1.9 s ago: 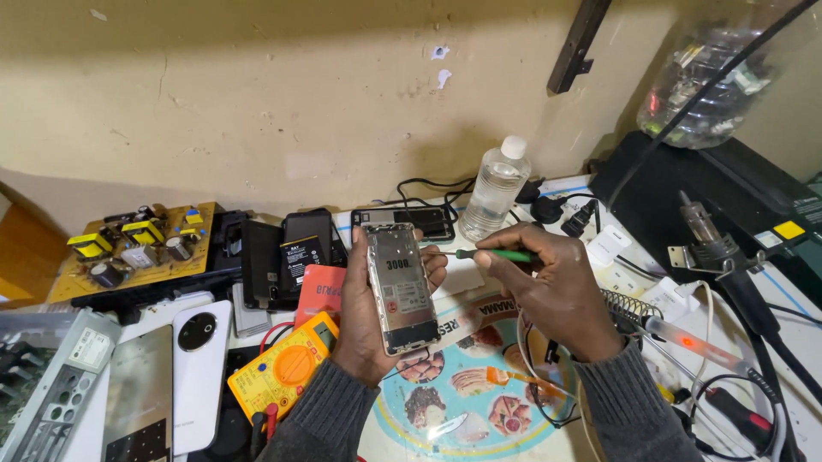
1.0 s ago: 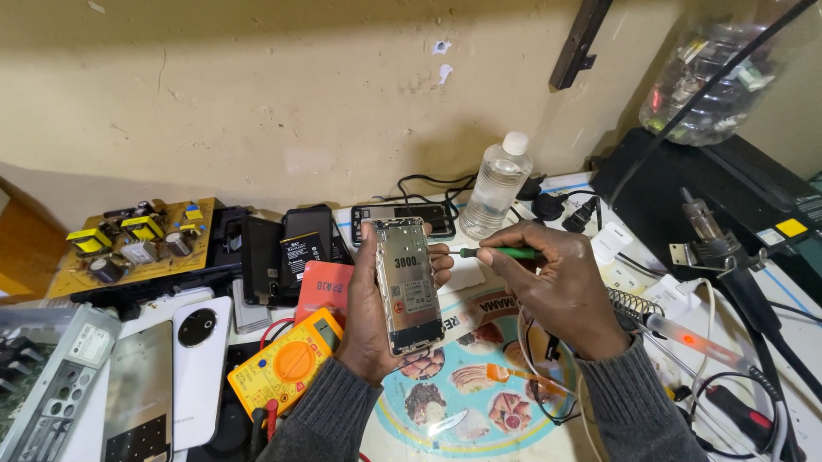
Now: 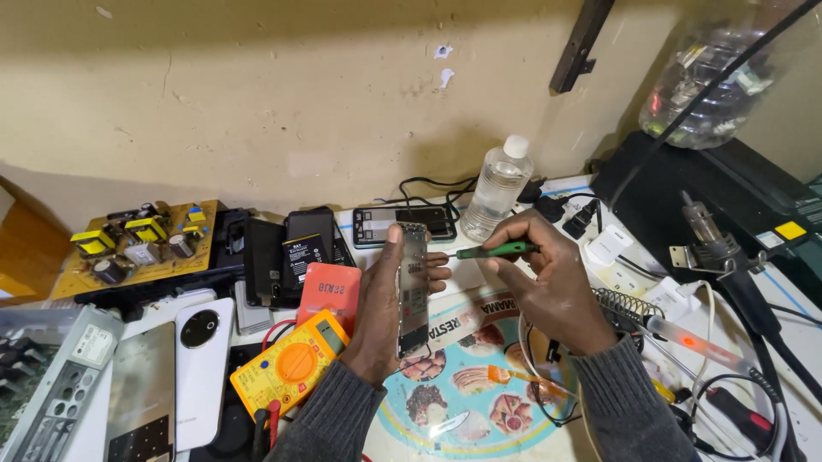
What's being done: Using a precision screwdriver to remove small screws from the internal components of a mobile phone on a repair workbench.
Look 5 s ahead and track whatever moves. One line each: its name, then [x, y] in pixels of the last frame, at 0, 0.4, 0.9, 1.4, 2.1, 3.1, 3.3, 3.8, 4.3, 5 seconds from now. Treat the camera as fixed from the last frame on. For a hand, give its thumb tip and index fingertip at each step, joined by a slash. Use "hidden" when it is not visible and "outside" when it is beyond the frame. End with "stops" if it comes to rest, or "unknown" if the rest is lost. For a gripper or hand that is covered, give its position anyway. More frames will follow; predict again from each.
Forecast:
left hand: [392, 234]/[428, 240] [394, 232]/[433, 241] [390, 231]/[429, 241] [385, 230]/[429, 239] [365, 236]/[424, 247] [371, 238]/[447, 243] [368, 233]/[444, 235] [373, 233]/[451, 235] [387, 233]/[440, 239] [395, 229]/[424, 247]
right hand: [492, 259]/[490, 242] [490, 256]/[493, 230] [485, 266]/[486, 237] [494, 264]/[490, 246] [500, 258]/[496, 238] [490, 250]/[482, 244] [492, 251]/[486, 245] [490, 246]/[484, 238] [484, 261]/[472, 249] [471, 261]/[470, 237]

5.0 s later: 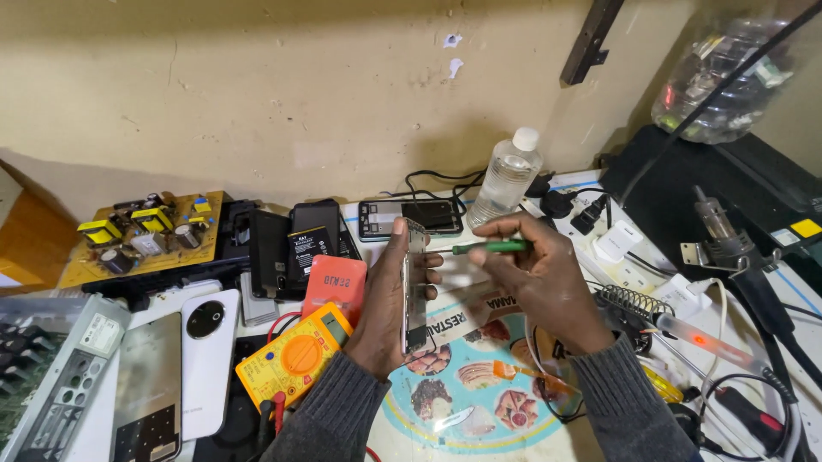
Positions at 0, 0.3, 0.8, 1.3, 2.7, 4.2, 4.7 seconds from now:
left hand: [400, 221]/[429, 239] [400, 220]/[426, 239] [405, 223]/[428, 243] [366, 223]/[422, 232] [388, 226]/[462, 235] [403, 224]/[432, 240] [398, 221]/[427, 242]
right hand: [477, 254]/[476, 230] [490, 239]/[480, 243] [491, 248]/[482, 247] [496, 253]/[493, 238] [478, 249]/[469, 236] [496, 248]/[481, 244] [494, 240]/[481, 251]

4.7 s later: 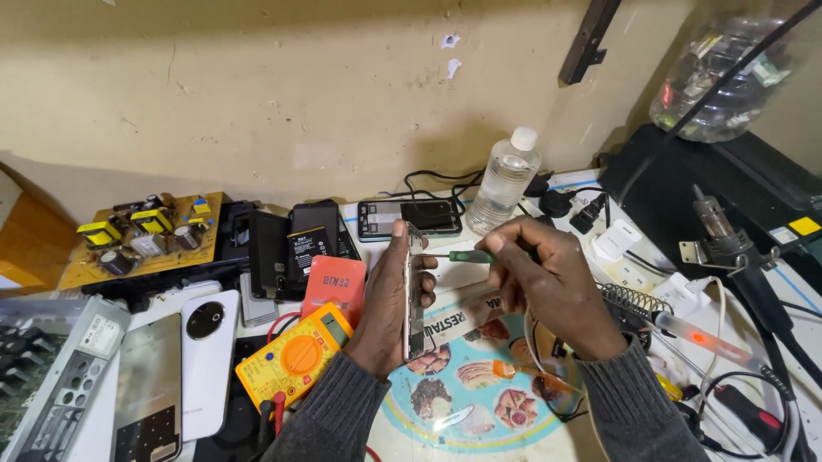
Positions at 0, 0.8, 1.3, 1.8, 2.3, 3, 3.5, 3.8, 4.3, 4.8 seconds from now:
green precision screwdriver: [487, 257] [486, 257] [503, 245] [511, 234] [523, 234] [525, 234] [507, 239] [506, 240] [496, 240] [493, 247]
left hand: [398, 222]/[427, 243] [394, 224]/[424, 241] [358, 224]/[417, 231] [372, 224]/[437, 227] [377, 232]/[449, 232] [380, 237]/[450, 233] [387, 238]/[460, 236] [390, 240]/[460, 238] [400, 231]/[445, 239] [410, 228]/[423, 244]
right hand: [493, 240]/[481, 251] [483, 261]/[481, 249] [504, 245]/[499, 238] [512, 232]/[502, 218] [532, 226]/[523, 226] [535, 224]/[526, 219] [521, 232]/[508, 225] [517, 232]/[506, 225] [495, 246]/[486, 240] [495, 239]/[483, 226]

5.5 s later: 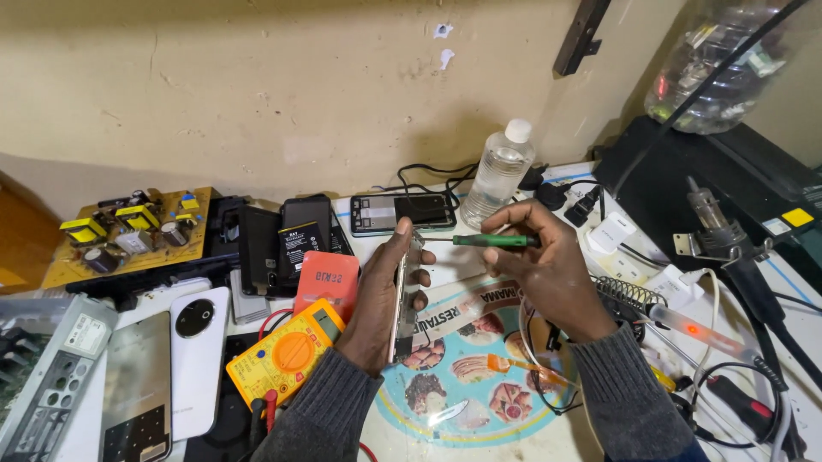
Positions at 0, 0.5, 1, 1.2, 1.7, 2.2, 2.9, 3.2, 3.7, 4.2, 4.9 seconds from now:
green precision screwdriver: [488, 240] [491, 240] [494, 241] [492, 237] [489, 239] [489, 239] [503, 239] stops
left hand: [406, 221]/[416, 248] [411, 220]/[420, 248] [374, 218]/[418, 232] [374, 214]/[422, 228] [391, 223]/[432, 233] [390, 228]/[433, 237] [372, 225]/[415, 238] [371, 224]/[411, 243] [373, 224]/[431, 225] [374, 221]/[435, 219] [391, 236]/[440, 233]
right hand: [483, 249]/[488, 223] [482, 251]/[485, 223] [488, 250]/[490, 231] [484, 242]/[486, 228] [483, 239]/[480, 232] [482, 240]/[481, 234] [500, 233]/[497, 232] [505, 228]/[501, 228] [510, 221]/[504, 217] [507, 222]/[501, 217] [498, 229]/[494, 216]

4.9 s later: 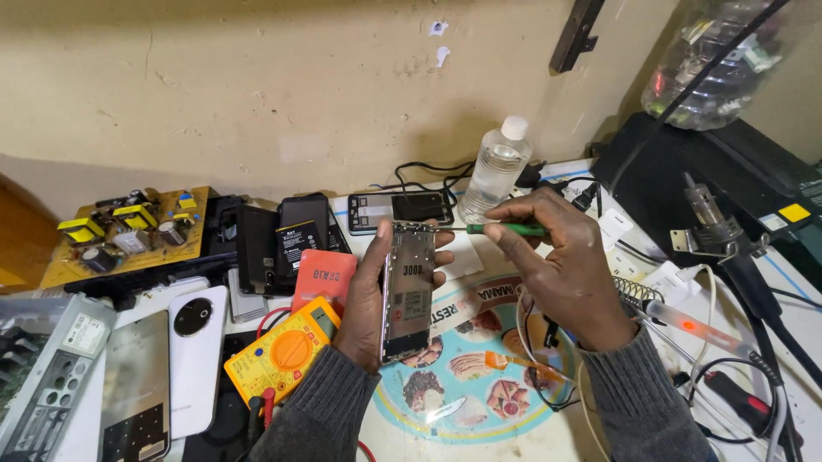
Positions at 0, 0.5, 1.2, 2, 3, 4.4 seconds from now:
green precision screwdriver: [500, 230] [512, 225] [521, 229] [487, 238] [490, 231] [495, 235]
left hand: [386, 234]/[436, 230] [366, 224]/[443, 227] [355, 227]/[438, 218] [389, 225]/[435, 230] [386, 234]/[429, 235] [381, 235]/[438, 236]
right hand: [492, 226]/[488, 212] [501, 225]/[505, 218] [511, 218]/[518, 220] [485, 226]/[474, 228] [497, 235]/[491, 213] [496, 224]/[488, 223]

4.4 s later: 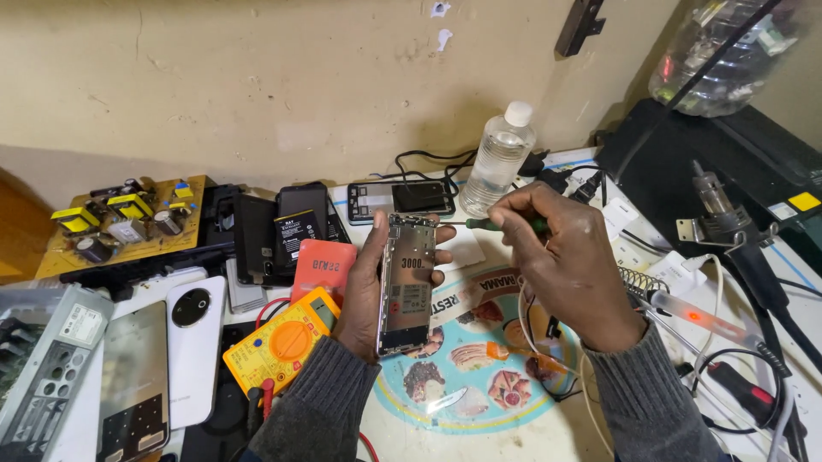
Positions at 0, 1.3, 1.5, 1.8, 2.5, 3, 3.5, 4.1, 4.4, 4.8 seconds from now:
green precision screwdriver: [498, 225] [500, 219] [495, 202] [509, 227] [471, 234] [503, 182] [490, 185] [509, 206] stops
left hand: [382, 226]/[440, 226] [361, 212]/[422, 213] [378, 217]/[433, 216] [405, 227]/[456, 236] [379, 210]/[416, 228] [354, 220]/[413, 215] [350, 218]/[411, 211] [356, 202]/[436, 200] stops
right hand: [499, 214]/[492, 213] [493, 222]/[497, 214] [506, 203]/[496, 192] [459, 235]/[485, 246] [456, 254]/[468, 253] [515, 190]/[488, 238] [503, 194]/[486, 176] [512, 197]/[509, 198] [510, 194]/[508, 200] [504, 199]/[506, 204]

